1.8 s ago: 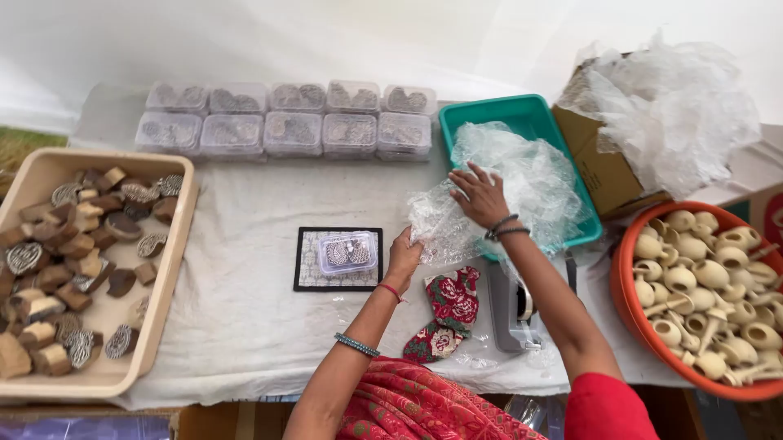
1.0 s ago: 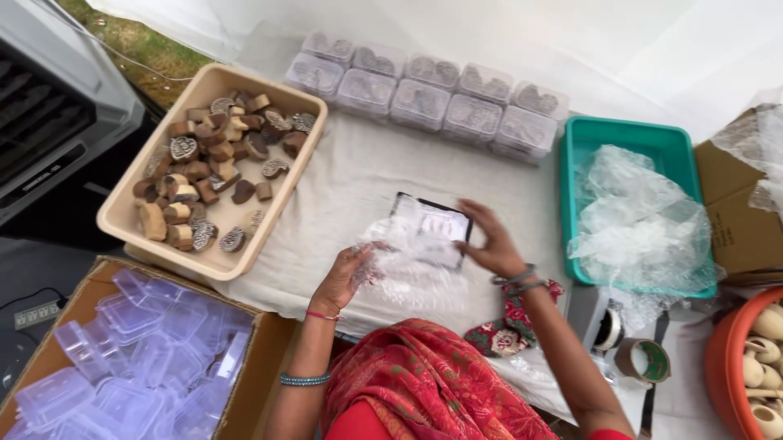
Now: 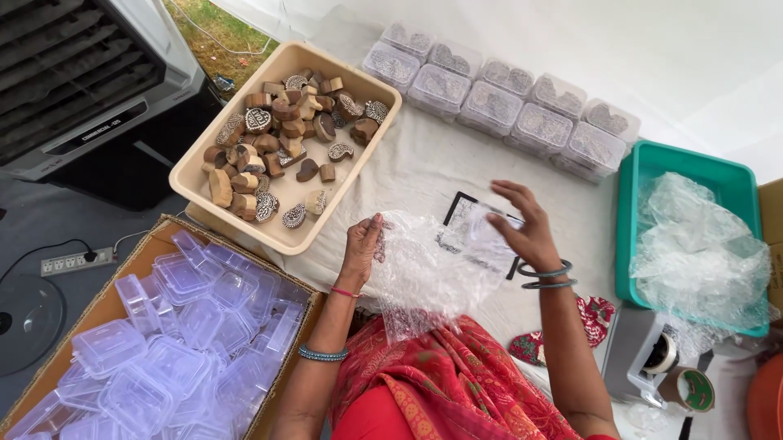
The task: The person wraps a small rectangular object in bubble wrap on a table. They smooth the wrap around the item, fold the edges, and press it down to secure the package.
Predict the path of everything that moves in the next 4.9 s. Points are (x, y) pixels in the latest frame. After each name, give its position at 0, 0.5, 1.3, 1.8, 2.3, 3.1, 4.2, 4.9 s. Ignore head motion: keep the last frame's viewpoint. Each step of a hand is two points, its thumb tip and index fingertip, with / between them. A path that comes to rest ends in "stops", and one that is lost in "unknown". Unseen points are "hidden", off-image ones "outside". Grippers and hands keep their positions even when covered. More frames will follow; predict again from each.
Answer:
bubble wrap sheet: (428, 271) (416, 271) (441, 269) (470, 228) (469, 228) (477, 188) (442, 230) (470, 222)
left hand: (379, 216)/(387, 231) (387, 213)/(396, 227) (446, 241)/(431, 188) (458, 230)/(452, 233) (454, 208)/(449, 201) (444, 187)/(443, 187) (375, 209)/(376, 208) (416, 231)/(414, 222)
right hand: (488, 217)/(491, 187) (417, 250)/(424, 209) (481, 221)/(479, 220) (494, 220)/(492, 224) (497, 225)/(499, 209) (520, 221)/(529, 213) (511, 203)/(506, 201) (537, 221)/(557, 219)

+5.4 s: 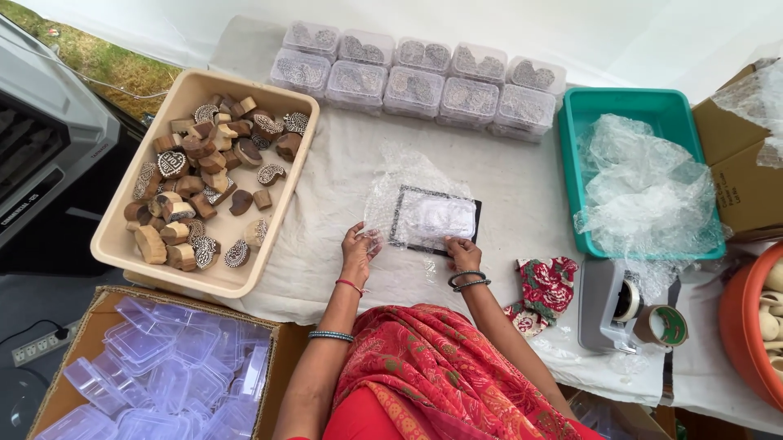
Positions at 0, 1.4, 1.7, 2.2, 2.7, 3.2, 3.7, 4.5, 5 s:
bubble wrap sheet: (414, 205) (440, 210) (433, 208) (430, 203) (436, 209) (435, 208) (434, 224) (438, 223) (438, 212)
left hand: (372, 238)/(364, 223) (388, 251)/(387, 238) (384, 249)/(380, 236) (437, 239)/(440, 197) (437, 237)/(439, 201) (435, 241)/(440, 200) (417, 242)/(427, 191) (417, 203)/(407, 207) (361, 214)/(354, 209)
right hand: (446, 236)/(449, 242) (502, 240)/(513, 230) (433, 215)/(449, 190) (431, 222)/(443, 192) (507, 195)/(526, 184) (455, 224)/(468, 192) (448, 250)/(459, 192) (474, 205)/(475, 232) (492, 223)/(509, 214)

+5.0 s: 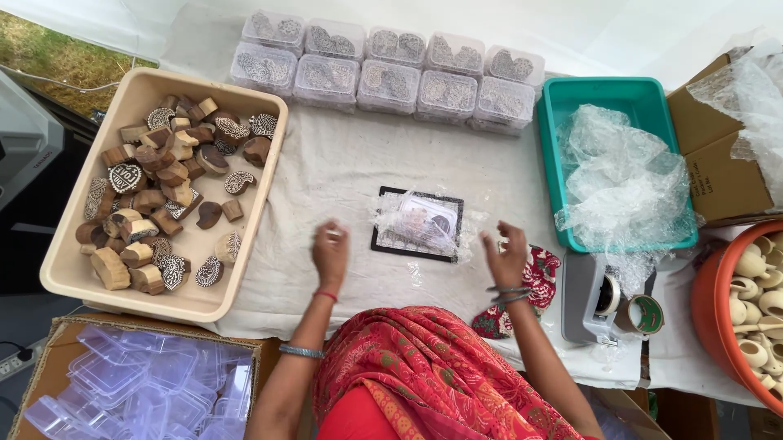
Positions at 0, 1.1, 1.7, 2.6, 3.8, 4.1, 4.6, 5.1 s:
left hand: (345, 229)/(338, 224) (383, 245)/(372, 228) (400, 229)/(410, 220) (409, 239)/(415, 220) (364, 198)/(367, 194) (366, 195)/(369, 200) (363, 191)/(355, 193) (410, 235)/(410, 211)
right hand: (482, 234)/(499, 223) (443, 203)/(447, 182) (451, 239)/(444, 227) (439, 233)/(434, 226) (426, 242)/(434, 224) stops

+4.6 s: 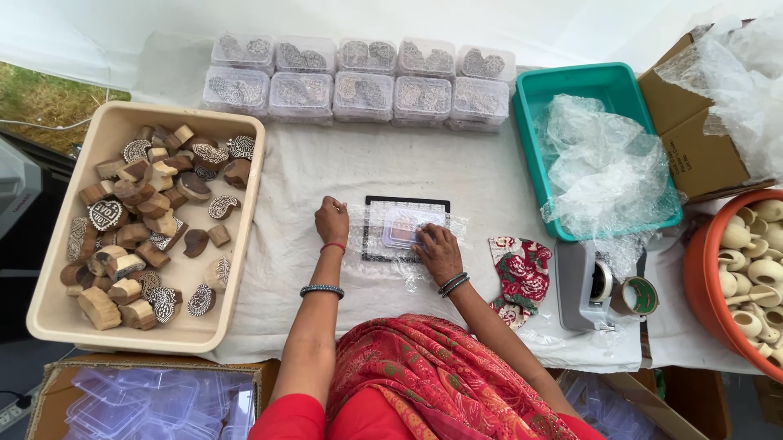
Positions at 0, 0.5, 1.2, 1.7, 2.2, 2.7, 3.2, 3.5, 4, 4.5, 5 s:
left hand: (344, 202)/(336, 205) (394, 242)/(392, 218) (395, 250)/(393, 221) (398, 252)/(395, 218) (401, 249)/(395, 220) (407, 228)/(395, 220) (399, 256)/(396, 220) (390, 228)/(394, 223) (333, 216)/(333, 223) (403, 255)/(405, 226) (404, 254)/(406, 226)
right hand: (413, 248)/(419, 229) (412, 247)/(417, 229) (411, 248)/(416, 227) (410, 249)/(421, 220) (411, 247)/(418, 223) (421, 275)/(416, 250) (419, 230)/(425, 229) (417, 228)/(425, 229) (417, 228)/(425, 226) (416, 225)/(425, 225) (411, 286)/(408, 264)

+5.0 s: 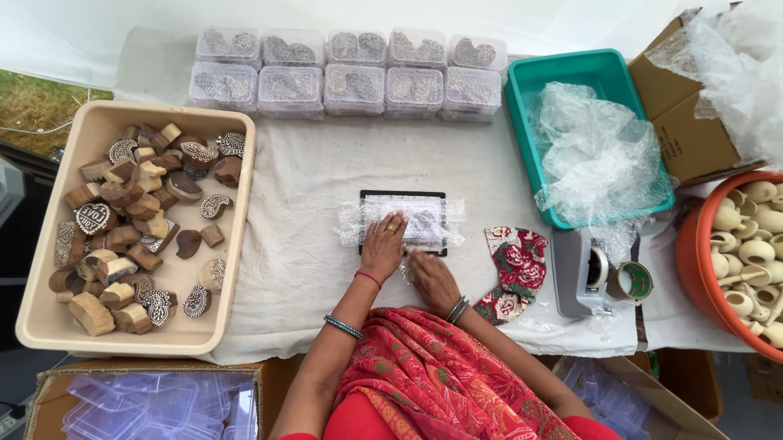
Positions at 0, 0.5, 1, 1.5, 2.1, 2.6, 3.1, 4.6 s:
right hand: (412, 277)/(409, 255) (479, 222)/(493, 207) (462, 222)/(465, 230) (411, 256)/(408, 236) (418, 233)/(430, 205) (419, 232)/(439, 200) (456, 270)/(464, 253) (610, 306)/(609, 308)

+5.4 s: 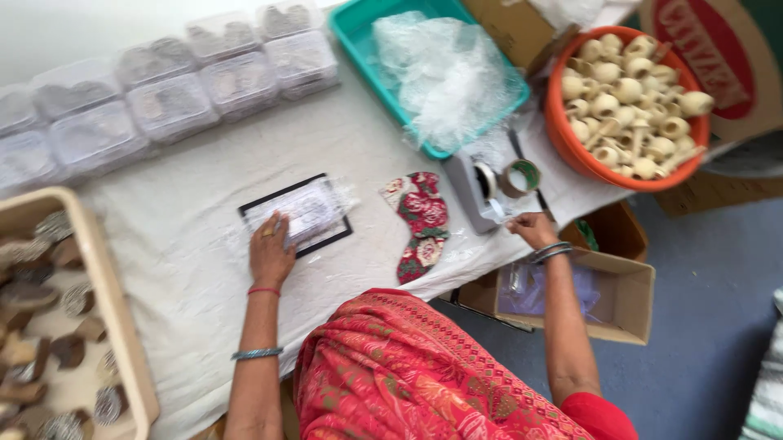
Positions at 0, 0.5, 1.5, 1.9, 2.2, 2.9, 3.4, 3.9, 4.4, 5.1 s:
strip of clear tape: (502, 218) (400, 207) (293, 210) hidden hidden hidden hidden hidden hidden hidden
left hand: (294, 245)/(286, 215) (297, 242)/(289, 215) (292, 247)/(289, 218) (286, 246)/(287, 217) (293, 234)/(283, 215) (277, 236)/(275, 245) (263, 232)/(259, 228) (237, 231)/(241, 227) (262, 228)/(244, 224) (264, 215)/(243, 204)
right hand: (507, 225)/(510, 226) (405, 211)/(413, 208) (301, 217)/(303, 204) (297, 178)/(303, 160) (289, 214)/(275, 197) (273, 218)/(271, 203) (273, 223)/(265, 214) (268, 244)/(262, 232) (279, 240)/(267, 214) (283, 251)/(275, 227)

